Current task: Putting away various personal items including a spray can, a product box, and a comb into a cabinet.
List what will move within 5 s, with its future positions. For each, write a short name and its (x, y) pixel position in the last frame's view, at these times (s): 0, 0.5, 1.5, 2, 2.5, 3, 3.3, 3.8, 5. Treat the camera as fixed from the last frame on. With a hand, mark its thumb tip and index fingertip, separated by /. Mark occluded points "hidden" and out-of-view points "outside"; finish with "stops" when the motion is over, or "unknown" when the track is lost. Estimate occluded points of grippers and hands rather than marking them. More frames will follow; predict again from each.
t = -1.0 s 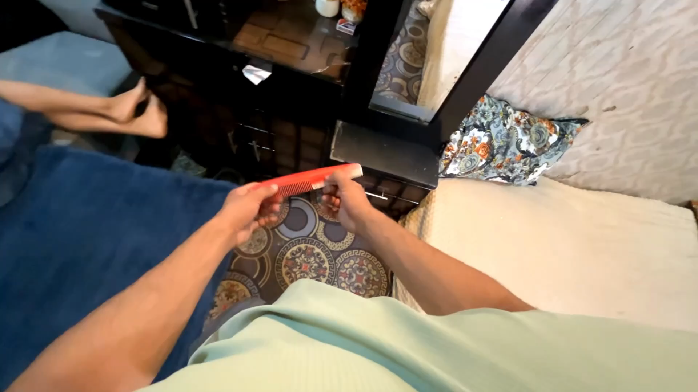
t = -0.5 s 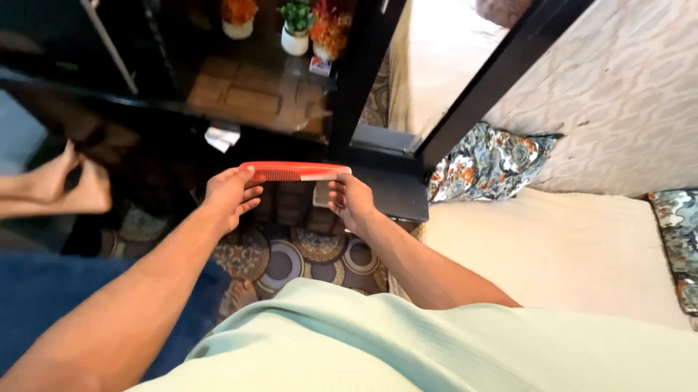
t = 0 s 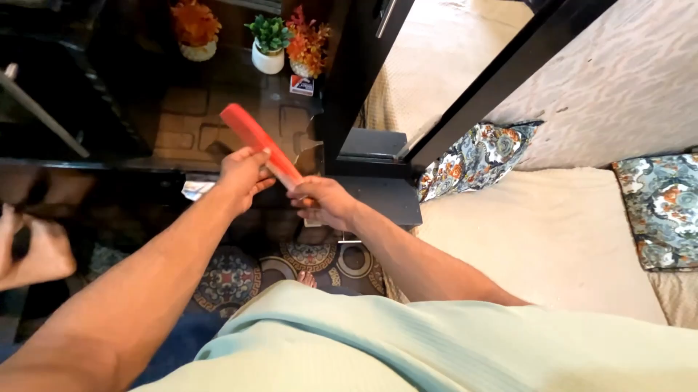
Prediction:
red plastic comb: (263, 147) (288, 94) (275, 51) (278, 45) (264, 38) (269, 42) (271, 41) (285, 47) (259, 41)
left hand: (267, 151)/(271, 151) (284, 111)/(285, 109) (258, 61)/(261, 61) (257, 57)/(259, 60) (254, 57)/(256, 59) (256, 56)/(257, 57) stops
right hand: (295, 190)/(296, 189) (302, 118)/(295, 117) (278, 67)/(280, 66) (275, 66)/(277, 71) (270, 56)/(270, 62) (269, 62)/(271, 69) (270, 60)/(272, 67) (273, 63)/(272, 65) (273, 72)/(274, 75)

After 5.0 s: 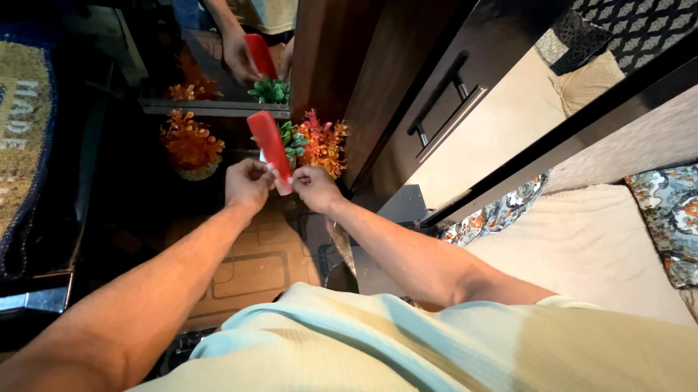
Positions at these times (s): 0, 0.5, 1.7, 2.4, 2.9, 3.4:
red plastic comb: (270, 150) (286, 149) (285, 149) (285, 149) (310, 149) (306, 140)
left hand: (274, 173)/(271, 174) (274, 173)/(271, 170) (275, 177)/(272, 178) (273, 171)/(272, 172) (289, 171)/(290, 172) (298, 164)/(295, 170)
right hand: (290, 179)/(290, 180) (291, 178)/(292, 178) (292, 176)/(290, 177) (288, 169)/(289, 174) (304, 168)/(307, 173) (315, 172)/(314, 170)

